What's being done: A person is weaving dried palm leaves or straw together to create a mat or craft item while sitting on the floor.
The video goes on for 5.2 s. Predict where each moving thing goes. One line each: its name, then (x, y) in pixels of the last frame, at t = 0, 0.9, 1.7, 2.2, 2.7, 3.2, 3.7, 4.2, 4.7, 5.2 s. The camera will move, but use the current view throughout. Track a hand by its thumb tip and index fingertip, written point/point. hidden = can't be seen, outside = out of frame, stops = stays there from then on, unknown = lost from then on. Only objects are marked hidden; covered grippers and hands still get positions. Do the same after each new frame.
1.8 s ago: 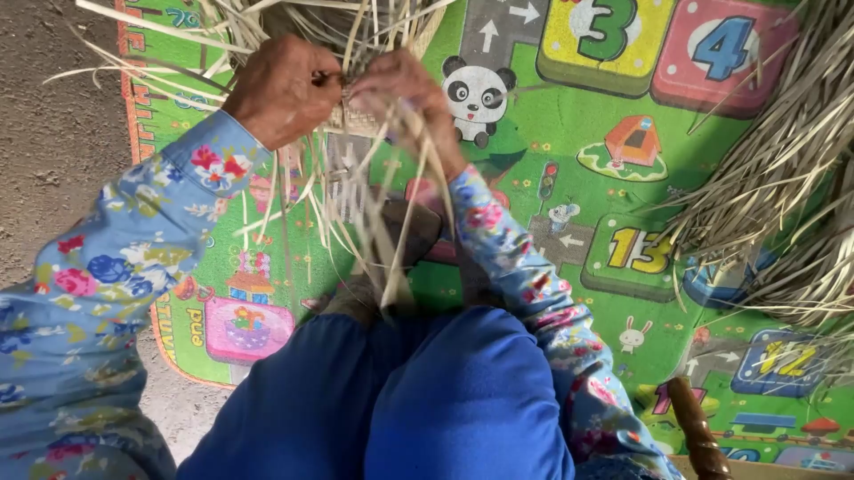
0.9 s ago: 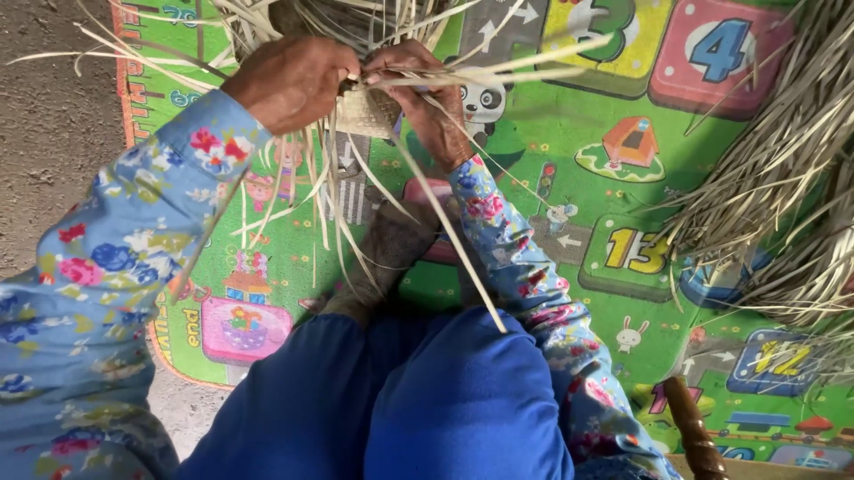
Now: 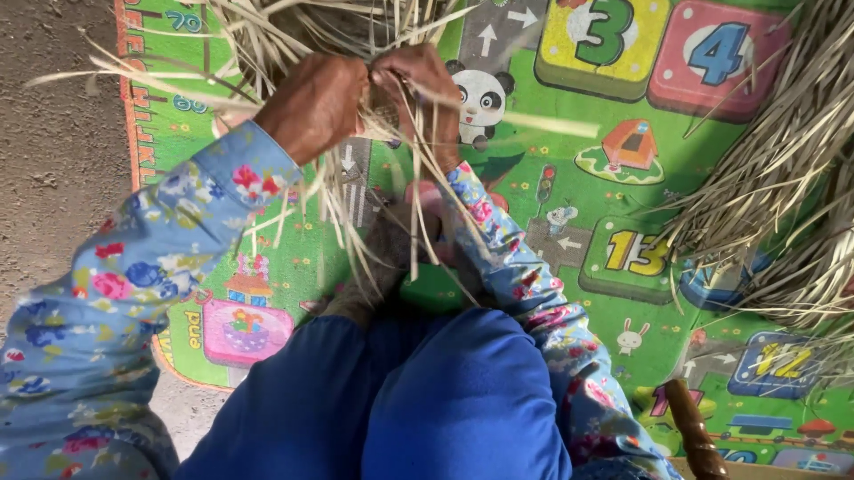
left hand: (369, 96)/(362, 117) (365, 70)/(367, 86) (366, 71)/(365, 88) (370, 73)/(336, 97) (374, 73)/(355, 100) (377, 62)/(358, 91) (385, 87)/(380, 86) (370, 103)/(366, 104) (363, 88)/(366, 92) (381, 74)/(361, 79)
right hand: (420, 103)/(395, 63) (388, 80)/(387, 72) (394, 75)/(388, 82) (391, 94)/(386, 81) (383, 99)/(380, 93) (391, 102)/(388, 95) (405, 84)/(396, 88) (394, 65)/(386, 41) (400, 60)/(401, 49) (401, 89)/(384, 84)

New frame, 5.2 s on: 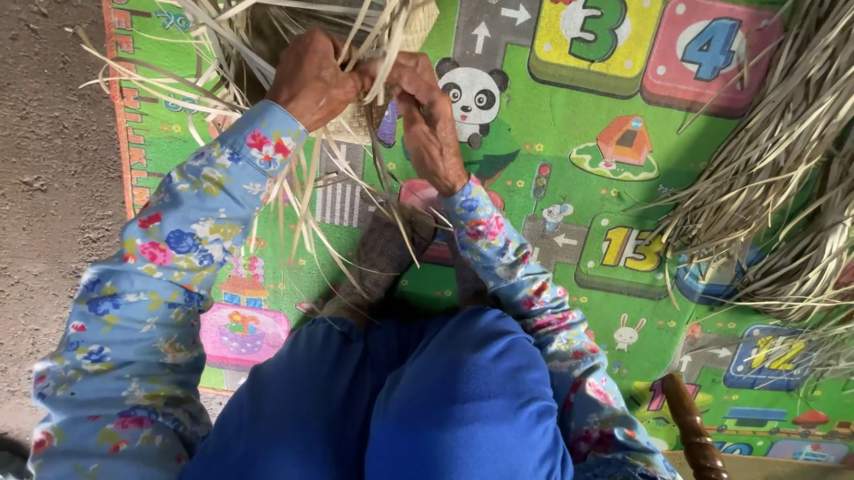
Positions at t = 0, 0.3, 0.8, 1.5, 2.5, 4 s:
left hand: (374, 72)/(353, 77) (369, 70)/(334, 82) (370, 81)/(357, 68) (398, 80)/(359, 96) (356, 92)/(328, 93) (340, 85)/(329, 85)
right hand: (394, 87)/(376, 83) (473, 85)/(454, 92) (387, 98)/(382, 60) (467, 99)/(442, 91) (375, 93)/(381, 94) (358, 89)/(356, 86)

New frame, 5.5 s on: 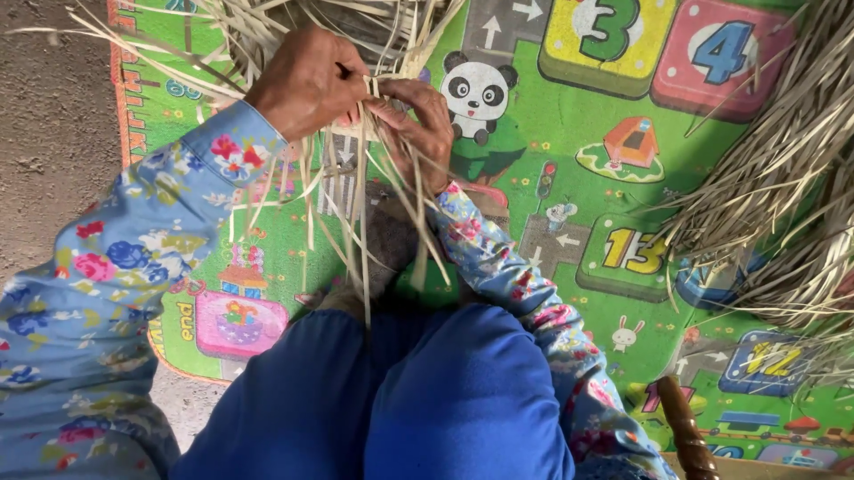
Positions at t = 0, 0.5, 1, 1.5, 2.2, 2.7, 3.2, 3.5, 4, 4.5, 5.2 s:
left hand: (365, 82)/(366, 96) (374, 85)/(360, 109) (364, 80)/(355, 102) (367, 74)/(353, 101) (364, 74)/(349, 97) (362, 76)/(351, 100) (351, 77)/(351, 97) (364, 69)/(341, 94) (361, 96)/(366, 82) (362, 83)/(357, 87) (371, 82)/(358, 83)
right hand: (370, 111)/(370, 101) (380, 95)/(376, 83) (395, 97)/(391, 90) (399, 126)/(385, 101) (389, 120)/(380, 112) (392, 93)/(393, 79) (388, 83)/(393, 74) (385, 84)/(385, 77) (411, 125)/(418, 73) (385, 76)/(391, 71) (394, 68)/(398, 64)

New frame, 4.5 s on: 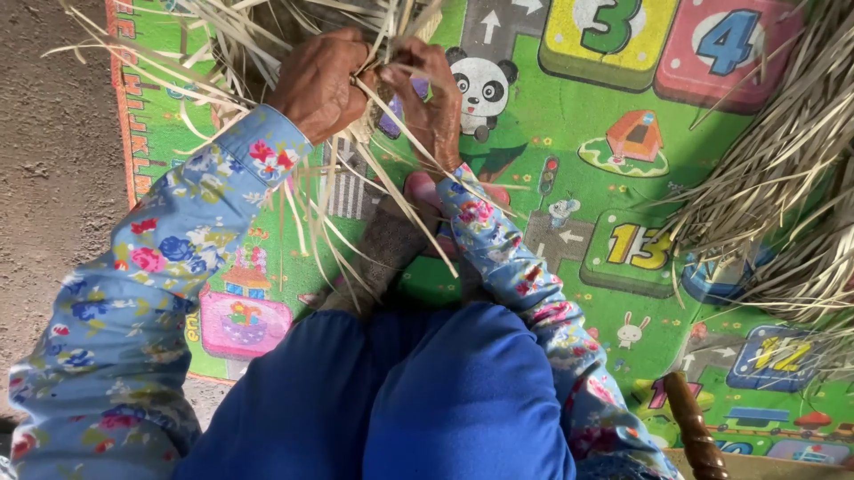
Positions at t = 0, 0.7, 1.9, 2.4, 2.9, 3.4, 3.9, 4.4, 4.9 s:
left hand: (359, 79)/(353, 84) (368, 78)/(355, 80) (380, 68)/(359, 63) (382, 97)/(360, 76) (372, 85)/(348, 64) (379, 75)/(362, 58) (364, 59)/(342, 75) (375, 54)/(314, 64) (329, 65)/(292, 93)
right hand: (381, 72)/(386, 67) (390, 64)/(394, 60) (400, 95)/(391, 78) (393, 96)/(380, 69) (386, 103)/(377, 61) (381, 91)/(378, 81) (350, 112)/(331, 92) (373, 70)/(374, 61) (377, 71)/(370, 57)

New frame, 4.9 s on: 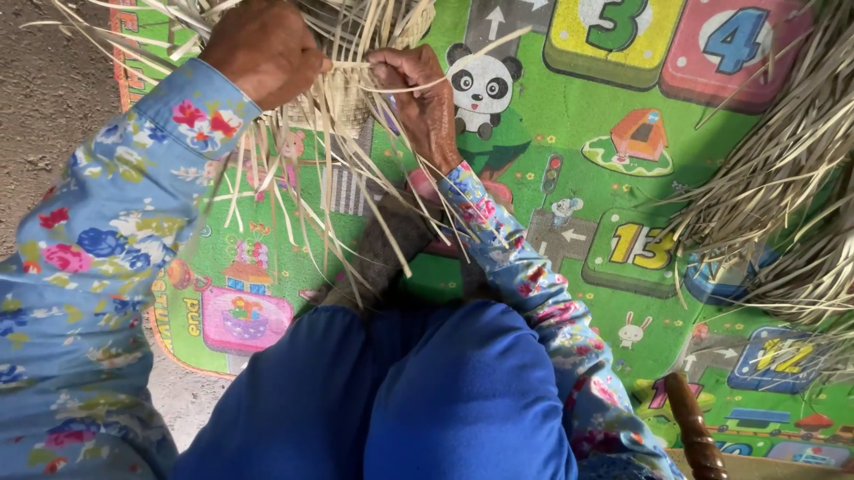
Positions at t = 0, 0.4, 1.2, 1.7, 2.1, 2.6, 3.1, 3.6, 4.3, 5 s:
left hand: (332, 60)/(294, 88) (340, 80)/(335, 98) (336, 76)/(315, 100) (342, 67)/(337, 64) (344, 69)/(310, 93) (371, 74)/(350, 94) (355, 77)/(350, 95) (370, 53)/(331, 80) (345, 65)/(347, 77) (356, 71)/(351, 81)
right hand: (380, 67)/(374, 53) (353, 96)/(366, 61) (357, 75)/(364, 64) (358, 75)/(355, 82) (375, 98)/(369, 81) (380, 71)/(377, 49) (399, 97)/(378, 67) (393, 106)/(374, 87) (362, 53)/(360, 63) (401, 137)/(392, 46)

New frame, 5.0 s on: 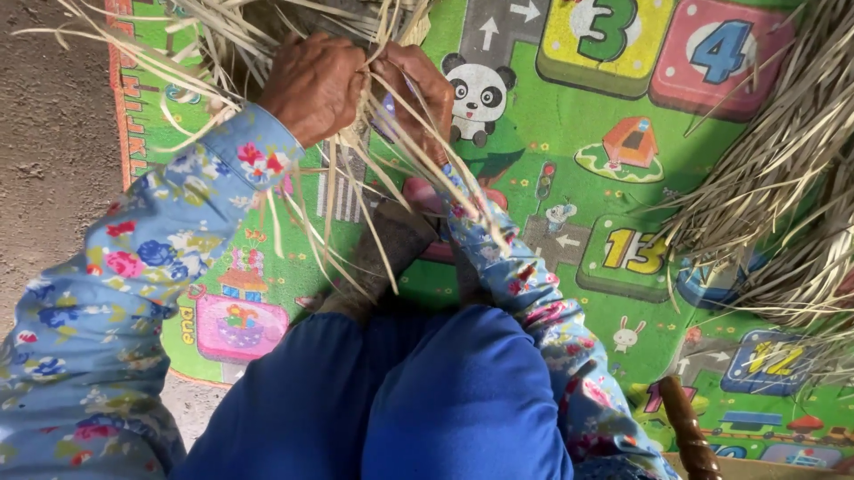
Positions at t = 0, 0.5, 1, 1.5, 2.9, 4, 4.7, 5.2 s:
partly woven straw basket: (326, 48) (325, 50) (322, 51) (322, 51) (315, 51) (318, 43) (351, 43) (355, 40)
left hand: (355, 80)/(350, 89) (362, 74)/(343, 88) (376, 70)/(363, 79) (366, 73)/(358, 91) (370, 94)/(364, 93) (353, 61)/(334, 76) (384, 46)/(348, 18) (397, 38)/(395, 23)
right hand: (400, 145)/(393, 56) (433, 167)/(382, 92) (384, 93)/(380, 82) (386, 89)/(386, 78) (384, 55)/(380, 83) (411, 139)/(407, 109) (379, 144)/(370, 129) (406, 68)/(404, 20)

